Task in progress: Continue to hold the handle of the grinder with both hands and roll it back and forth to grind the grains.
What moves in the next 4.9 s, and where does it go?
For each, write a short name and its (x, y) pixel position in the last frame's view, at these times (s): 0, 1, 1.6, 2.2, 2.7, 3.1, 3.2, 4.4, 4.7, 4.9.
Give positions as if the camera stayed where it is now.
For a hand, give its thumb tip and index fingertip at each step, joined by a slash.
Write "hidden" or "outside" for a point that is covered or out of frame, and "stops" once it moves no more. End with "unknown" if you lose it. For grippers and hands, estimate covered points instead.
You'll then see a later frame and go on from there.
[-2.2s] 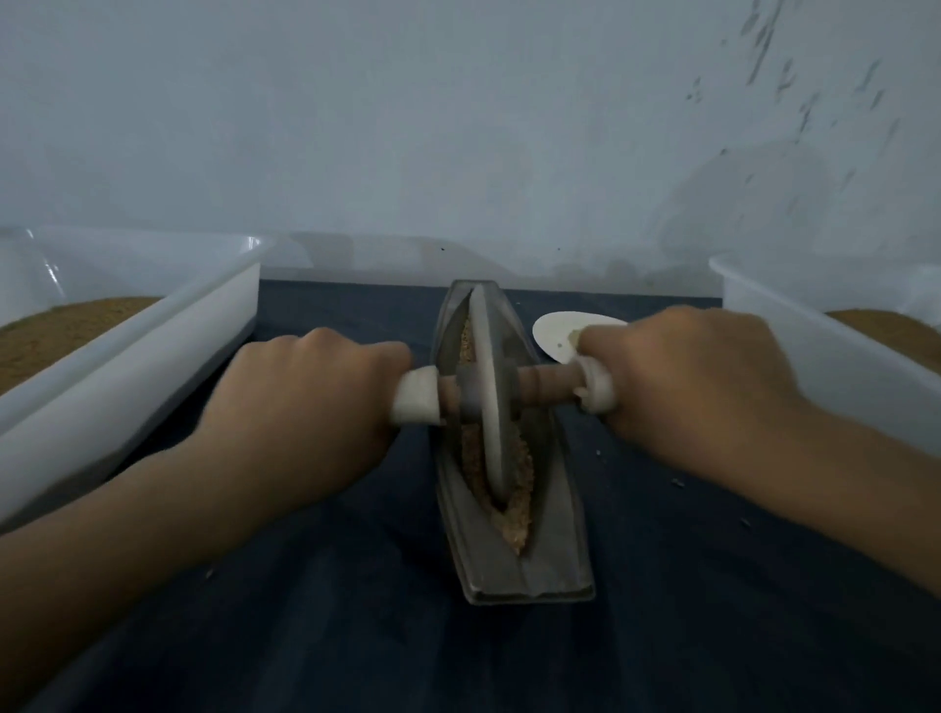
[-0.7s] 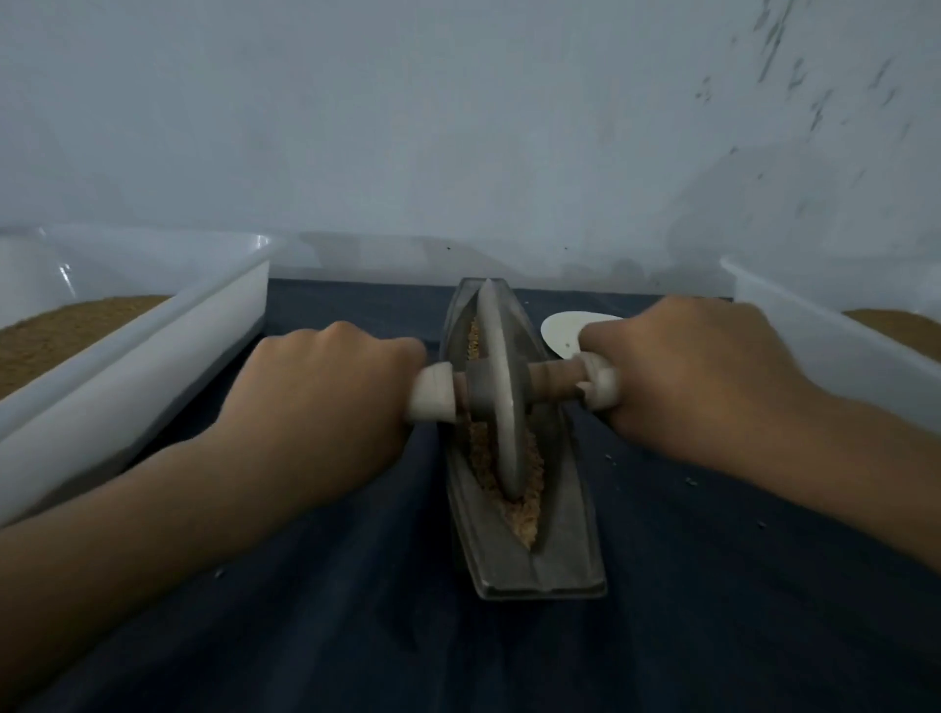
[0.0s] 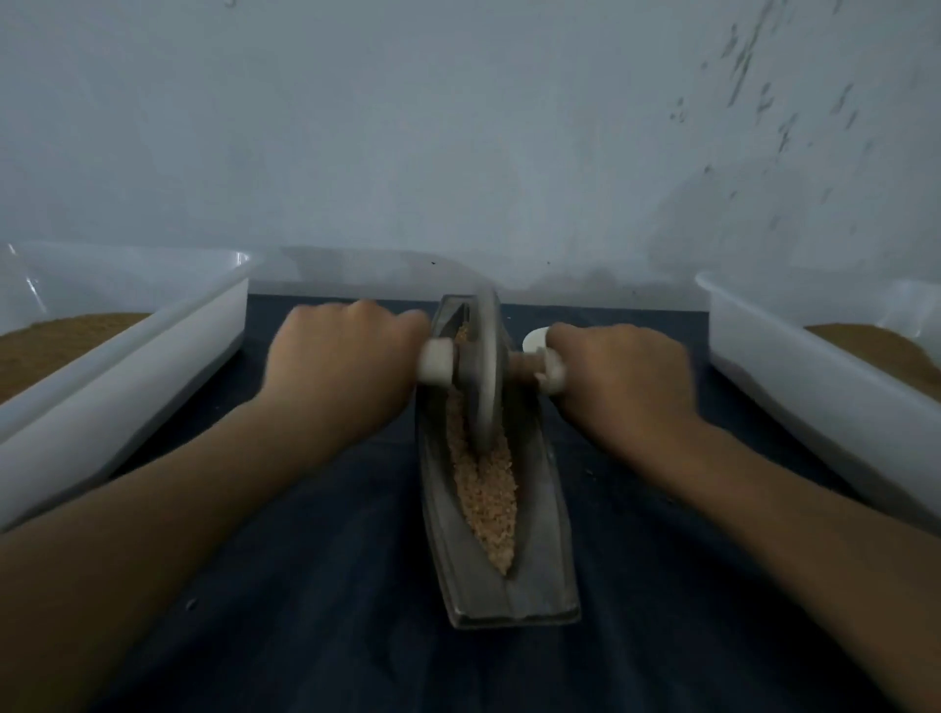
metal grinding wheel with wrapped handles: (485, 368) (464, 391) (469, 354) (471, 332) (478, 331) (484, 379) (472, 337) (473, 356) stops
left hand: (393, 346)/(395, 341) (384, 392)/(371, 385) (382, 355)/(370, 354) (384, 335)/(379, 333) (389, 318)/(389, 313) (364, 383)/(360, 368) (378, 344)/(374, 340) (386, 370)/(383, 363) (384, 351)/(378, 348) (387, 344)/(387, 336)
right hand: (556, 373)/(572, 365) (556, 370)/(574, 362) (554, 349)/(562, 342) (549, 334)/(559, 336) (536, 341)/(555, 344) (570, 375)/(585, 376) (548, 329)/(557, 333) (560, 370)/(578, 365) (546, 348)/(561, 350) (553, 356)/(569, 358)

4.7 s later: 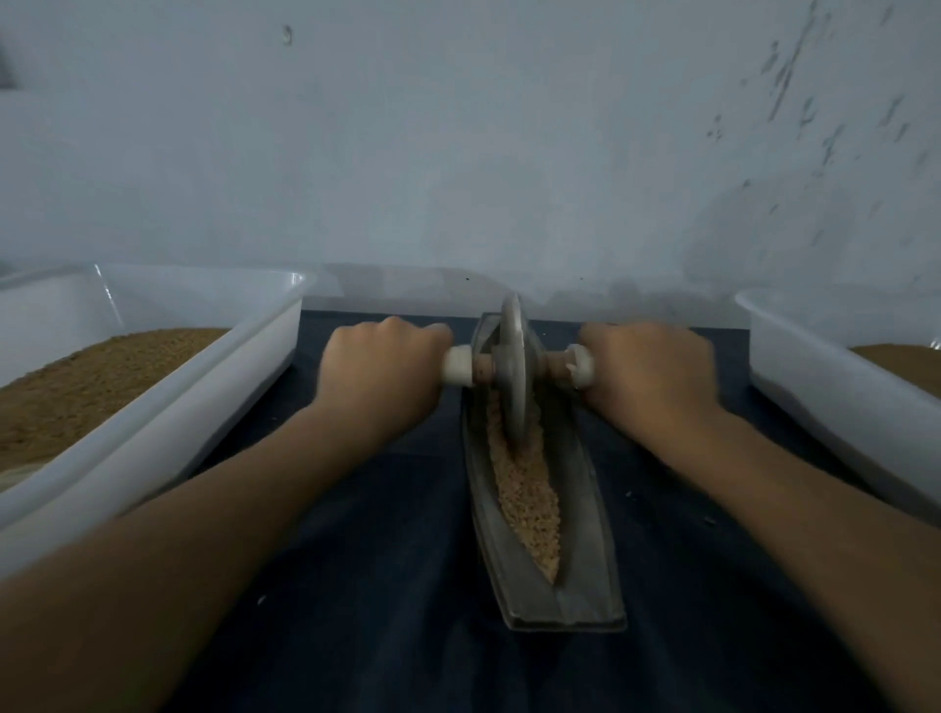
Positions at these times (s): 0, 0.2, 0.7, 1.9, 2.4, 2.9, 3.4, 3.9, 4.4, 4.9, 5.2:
metal grinding wheel with wrapped handles: (513, 366) (518, 369) (513, 349) (531, 417) (530, 421) (519, 400) (532, 396) (518, 378) (527, 378) (512, 359) (520, 372)
left hand: (429, 369)/(424, 366) (432, 362)/(432, 354) (436, 359)/(434, 354) (423, 416)/(420, 400) (418, 430)/(416, 413) (426, 413)/(424, 402) (436, 391)/(440, 380) (437, 388)/(437, 378) (447, 372)/(450, 359) (440, 372)/(439, 363) (433, 368)/(429, 365)
right hand: (585, 368)/(600, 370) (592, 375)/(608, 378) (578, 361)/(584, 356) (614, 431)/(632, 410) (610, 440)/(634, 426) (598, 405)/(623, 401) (599, 409)/(620, 403) (595, 393)/(605, 389) (592, 391)/(604, 387) (587, 379)/(589, 368) (594, 379)/(603, 373)

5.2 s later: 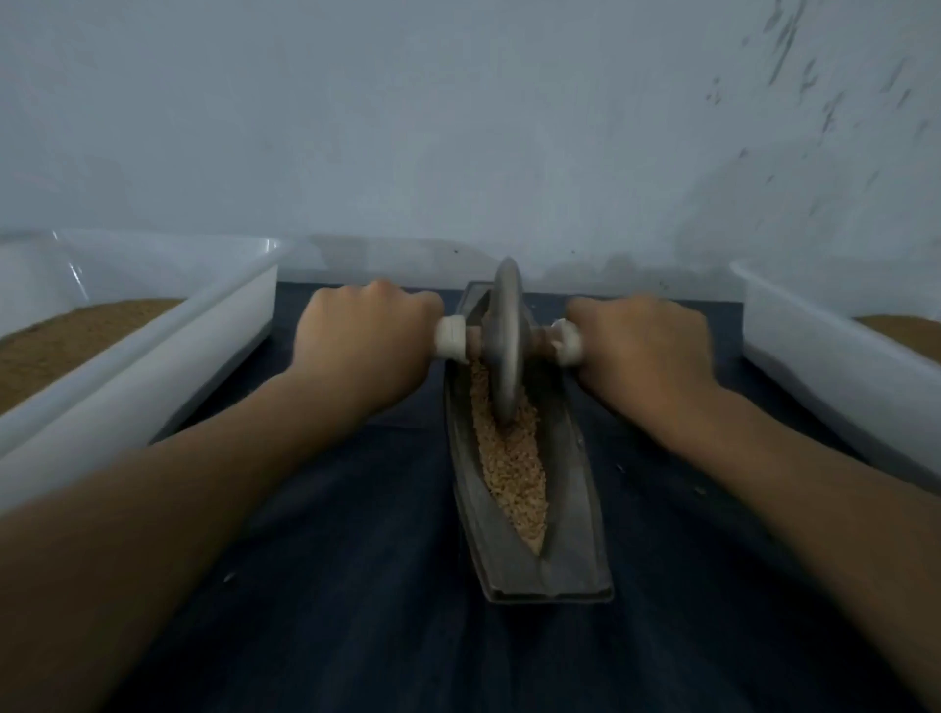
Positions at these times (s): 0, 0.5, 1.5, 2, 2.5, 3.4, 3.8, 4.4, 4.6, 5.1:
metal grinding wheel with wrapped handles: (506, 341) (510, 365) (522, 365) (515, 367) (517, 371) (506, 382) (489, 343) (506, 376) (508, 364) (520, 378)
left hand: (414, 336)/(409, 333) (404, 350)/(405, 345) (409, 339)/(414, 334) (404, 357)/(402, 352) (402, 352)/(397, 349) (402, 387)/(393, 382) (418, 347)/(420, 349) (411, 380)/(408, 371) (410, 360)/(409, 360) (405, 364)/(411, 358)
right hand: (583, 349)/(592, 342) (581, 358)/(591, 353) (582, 372)/(598, 366) (591, 376)/(605, 373) (590, 374)/(606, 368) (614, 394)/(615, 376) (575, 344)/(572, 338) (601, 385)/(606, 374) (594, 360)/(594, 355) (598, 377)/(608, 369)

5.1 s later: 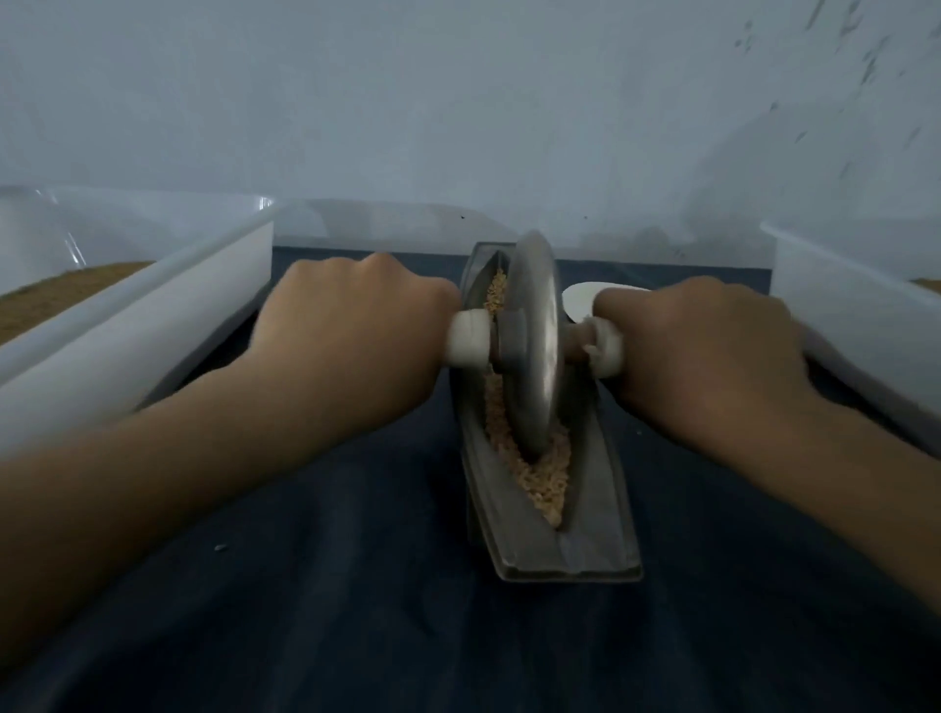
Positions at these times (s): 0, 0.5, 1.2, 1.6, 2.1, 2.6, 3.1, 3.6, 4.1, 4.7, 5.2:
metal grinding wheel with wrapped handles: (532, 343) (528, 330) (513, 282) (517, 292) (520, 287) (513, 280) (501, 275) (510, 287) (512, 295) (493, 279) (509, 277)
left hand: (409, 327)/(415, 320) (406, 321)/(405, 318) (435, 284)/(435, 281) (434, 284)/(434, 279) (436, 275)/(438, 271) (438, 281)/(441, 265) (437, 290)/(428, 282) (419, 288)/(419, 284) (424, 297)/(424, 294) (425, 286)/(425, 284) (432, 285)/(432, 278)
right hand: (616, 342)/(628, 333) (616, 353)/(629, 344) (575, 297)/(577, 291) (577, 301)/(580, 292) (579, 299)/(582, 291) (579, 303)/(583, 292) (591, 287)/(587, 279) (577, 287)/(583, 286) (584, 303)/(588, 298) (581, 271)/(569, 263) (573, 295)/(576, 282)

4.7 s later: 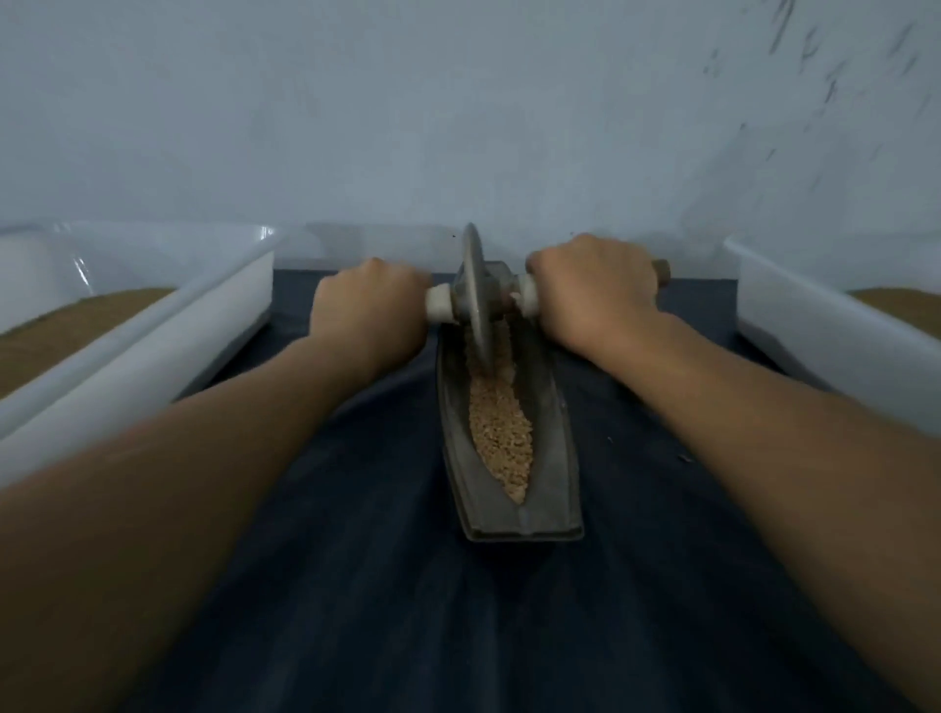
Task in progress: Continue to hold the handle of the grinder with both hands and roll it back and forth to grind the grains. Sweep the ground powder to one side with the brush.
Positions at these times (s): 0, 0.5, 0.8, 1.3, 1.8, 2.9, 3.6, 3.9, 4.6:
metal grinding wheel with wrapped handles: (476, 297) (491, 295) (513, 362) (514, 367) (500, 360) (451, 286) (368, 242) (354, 240) (367, 241)
small brush with orange handle: hidden (634, 363) (634, 363) (634, 363) (634, 363) (634, 363) (598, 204) (452, 140) (485, 221)
left hand: (413, 305)/(414, 303) (420, 304)/(420, 297) (384, 353)/(390, 342) (391, 355)/(394, 344) (382, 369)/(379, 356) (398, 322)/(390, 327) (369, 311)/(361, 315) (366, 311)/(356, 313) (378, 311)/(365, 313)
right hand: (557, 288)/(546, 281) (551, 310)/(553, 298) (600, 373)/(609, 354) (595, 361)/(604, 346) (599, 362)/(596, 349) (624, 275)/(661, 183) (632, 234)/(634, 239) (497, 191)/(496, 193) (499, 240)/(503, 243)

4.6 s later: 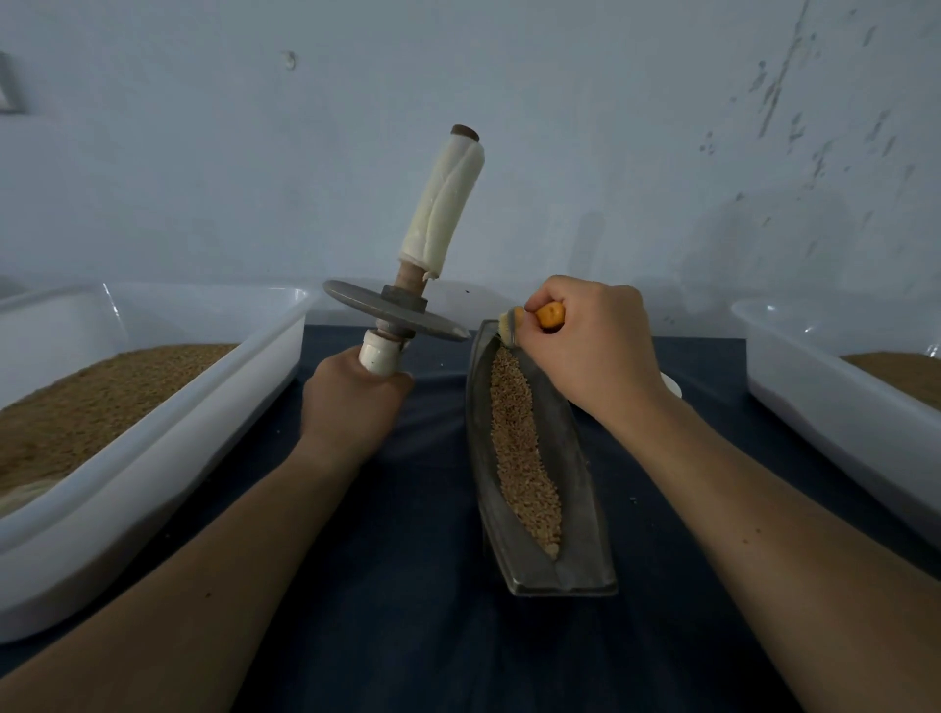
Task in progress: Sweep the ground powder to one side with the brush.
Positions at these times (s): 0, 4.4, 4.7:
small brush with orange handle: (532, 320) (524, 387) (536, 376)
right hand: (523, 311)/(526, 314) (471, 321)/(506, 355) (478, 301)/(514, 347)

